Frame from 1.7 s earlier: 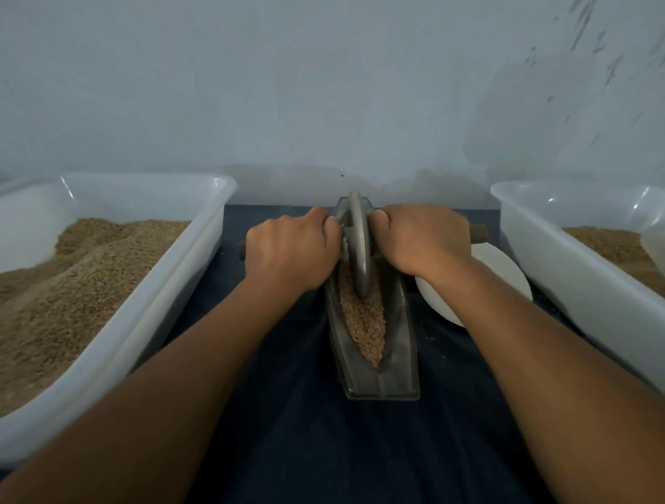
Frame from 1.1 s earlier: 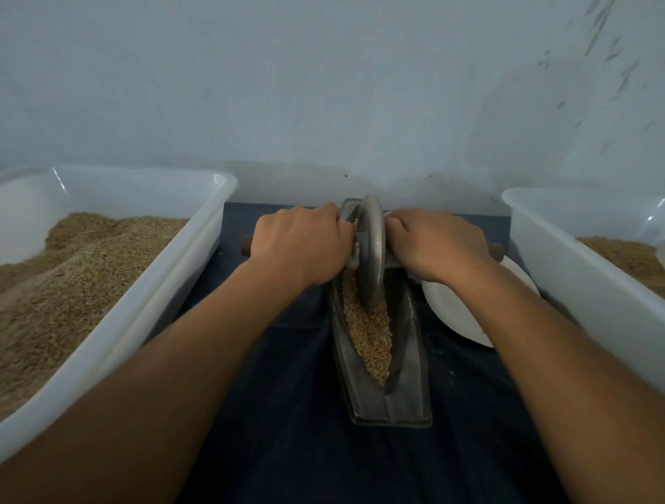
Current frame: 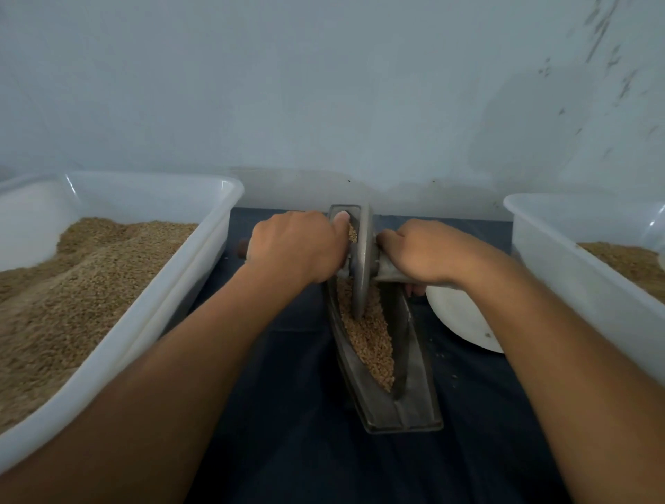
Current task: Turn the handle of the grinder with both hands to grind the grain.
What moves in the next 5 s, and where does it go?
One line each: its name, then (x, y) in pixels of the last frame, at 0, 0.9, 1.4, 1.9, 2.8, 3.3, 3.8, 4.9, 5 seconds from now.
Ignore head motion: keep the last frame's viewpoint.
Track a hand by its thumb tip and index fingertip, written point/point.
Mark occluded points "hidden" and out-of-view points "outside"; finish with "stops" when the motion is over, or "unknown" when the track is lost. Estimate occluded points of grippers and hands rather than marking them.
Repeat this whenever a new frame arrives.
metal grinding wheel with wooden handles: (363, 262) (361, 260) (359, 259) (368, 280) (355, 235) (363, 259) (370, 283) (364, 257) (366, 266)
left hand: (345, 208)/(315, 247) (343, 203)/(317, 244) (330, 213)/(311, 247) (338, 233)/(312, 260) (325, 200)/(318, 213) (333, 220)/(315, 241) (347, 246)/(301, 284) (328, 221)/(304, 261) (330, 231)/(303, 271)
right hand: (376, 225)/(394, 276) (376, 225)/(394, 275) (373, 219)/(395, 258) (402, 243)/(410, 282) (371, 196)/(372, 188) (391, 224)/(394, 253) (407, 251)/(412, 283) (388, 221)/(391, 255) (390, 233)/(392, 258)

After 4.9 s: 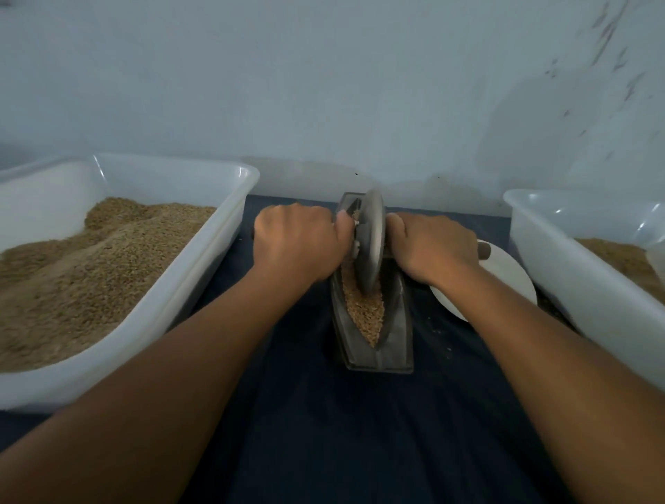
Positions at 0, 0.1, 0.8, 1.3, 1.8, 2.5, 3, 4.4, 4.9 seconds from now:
metal grinding wheel with wooden handles: (371, 240) (373, 248) (375, 259) (368, 225) (370, 225) (372, 254) (365, 227) (370, 257) (368, 222)
left hand: (340, 205)/(316, 242) (341, 213)/(315, 251) (343, 219)/(319, 241) (337, 193)/(322, 209) (341, 193)/(324, 212) (342, 221)/(320, 244) (340, 196)/(325, 216) (340, 222)/(322, 237) (344, 189)/(329, 197)
right hand: (395, 208)/(396, 241) (396, 218)/(397, 243) (404, 229)/(397, 255) (389, 194)/(379, 205) (396, 197)/(396, 226) (404, 228)/(408, 260) (390, 197)/(380, 210) (400, 225)/(406, 257) (390, 195)/(389, 219)

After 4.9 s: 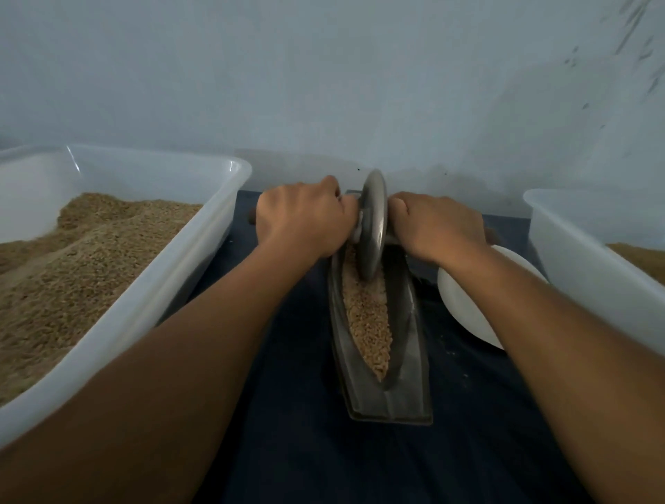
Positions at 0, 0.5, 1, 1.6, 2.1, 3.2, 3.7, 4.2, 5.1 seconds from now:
metal grinding wheel with wooden handles: (372, 224) (375, 236) (375, 266) (374, 246) (372, 224) (369, 265) (372, 230) (374, 229) (383, 276)
left hand: (346, 188)/(328, 196) (341, 199)/(323, 218) (340, 229)/(317, 241) (342, 205)/(323, 220) (343, 187)/(325, 208) (331, 227)/(311, 262) (342, 189)/(328, 184) (344, 189)/(327, 200) (346, 240)/(322, 256)
right hand: (399, 194)/(396, 221) (404, 205)/(407, 240) (416, 234)/(408, 261) (404, 212)/(396, 235) (400, 192)/(393, 217) (404, 233)/(400, 263) (399, 196)/(389, 216) (402, 195)/(402, 228) (422, 258)/(408, 265)

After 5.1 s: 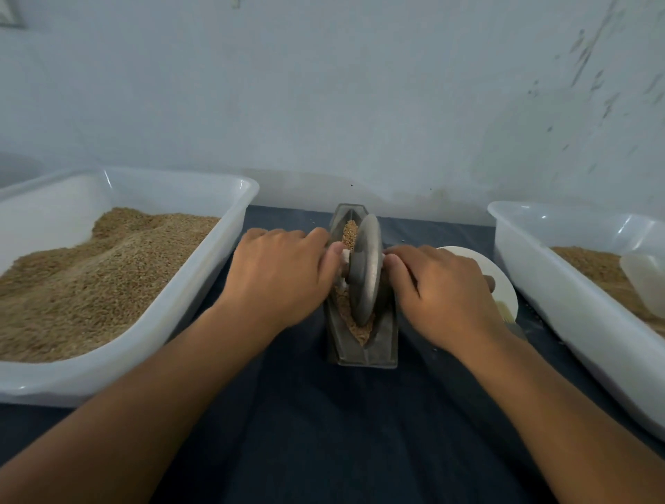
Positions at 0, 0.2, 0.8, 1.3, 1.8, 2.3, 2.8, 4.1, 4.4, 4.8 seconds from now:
metal grinding wheel with wooden handles: (366, 269) (367, 268) (365, 268) (370, 265) (363, 261) (358, 235) (360, 237) (360, 235) (361, 234) (363, 256)
left hand: (336, 240)/(318, 254) (326, 242)/(320, 247) (305, 274)/(329, 234) (296, 266)/(329, 231) (299, 259)/(308, 246) (300, 237)/(309, 225) (306, 233)/(312, 222) (309, 229)/(316, 221) (310, 228)/(316, 219) (306, 254)/(312, 238)
right hand: (394, 254)/(386, 261) (398, 261)/(389, 256) (417, 292)/(400, 258) (423, 290)/(408, 260) (408, 272)/(406, 258) (388, 247)/(375, 213) (391, 249)/(384, 228) (387, 246)/(371, 217) (388, 245)/(377, 226) (400, 262)/(385, 242)

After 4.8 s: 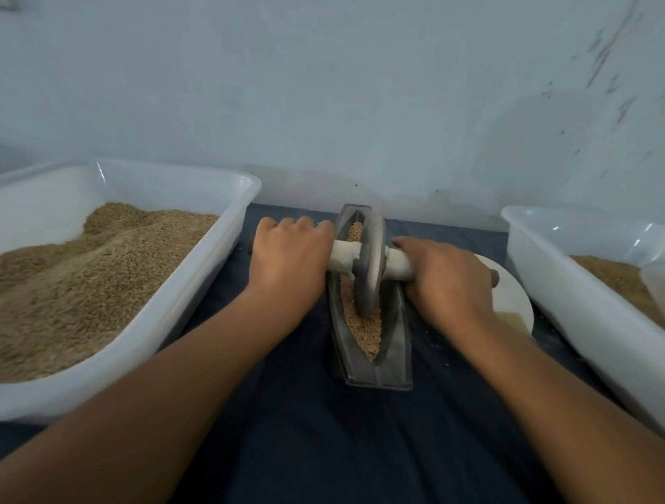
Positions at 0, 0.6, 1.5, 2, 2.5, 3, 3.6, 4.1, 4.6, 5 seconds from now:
metal grinding wheel with wooden handles: (370, 261) (368, 256) (367, 248) (372, 274) (369, 248) (369, 235) (368, 261) (371, 268) (369, 240) (363, 238)
left hand: (309, 257)/(317, 241) (310, 248)/(318, 238) (312, 237)/(319, 232) (303, 266)/(313, 252) (311, 239)/(320, 231) (315, 220)/(323, 217) (305, 254)/(317, 244) (307, 260)/(316, 255) (318, 233)/(324, 223) (312, 234)/(320, 223)
right hand: (409, 269)/(394, 246) (404, 264)/(391, 239) (398, 252)/(389, 226) (414, 287)/(397, 254) (398, 257)/(385, 223) (396, 252)/(378, 212) (401, 267)/(377, 238) (407, 278)/(382, 244) (397, 255)/(375, 217) (395, 249)/(374, 213)

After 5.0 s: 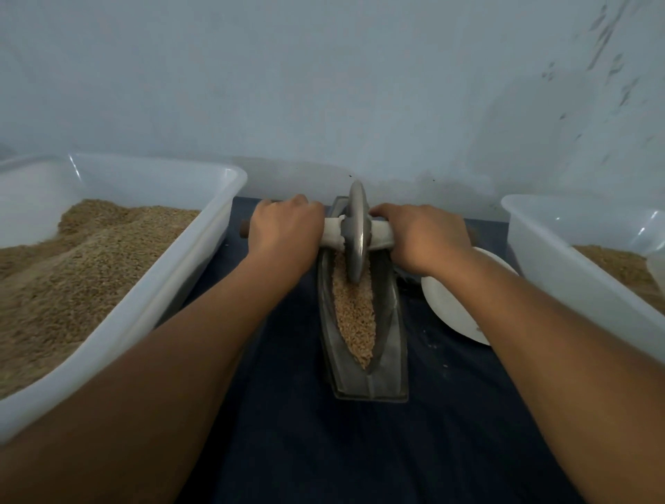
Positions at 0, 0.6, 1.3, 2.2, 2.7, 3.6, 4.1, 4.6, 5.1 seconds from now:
metal grinding wheel with wooden handles: (356, 232) (364, 262) (369, 266) (365, 260) (362, 232) (365, 256) (367, 274) (359, 242) (359, 234)
left hand: (302, 229)/(311, 216) (297, 257)/(307, 240) (290, 259)/(314, 222) (299, 246)/(313, 224) (312, 225)/(329, 188) (299, 258)/(313, 227) (296, 272)/(304, 260) (305, 235)/(314, 219) (304, 230)/(313, 211)
right hand: (390, 242)/(367, 205) (397, 266)/(373, 234) (411, 277)/(391, 238) (396, 266)/(379, 241) (388, 248)/(367, 203) (393, 259)/(369, 223) (408, 282)/(385, 254) (393, 248)/(371, 212) (390, 245)/(369, 205)

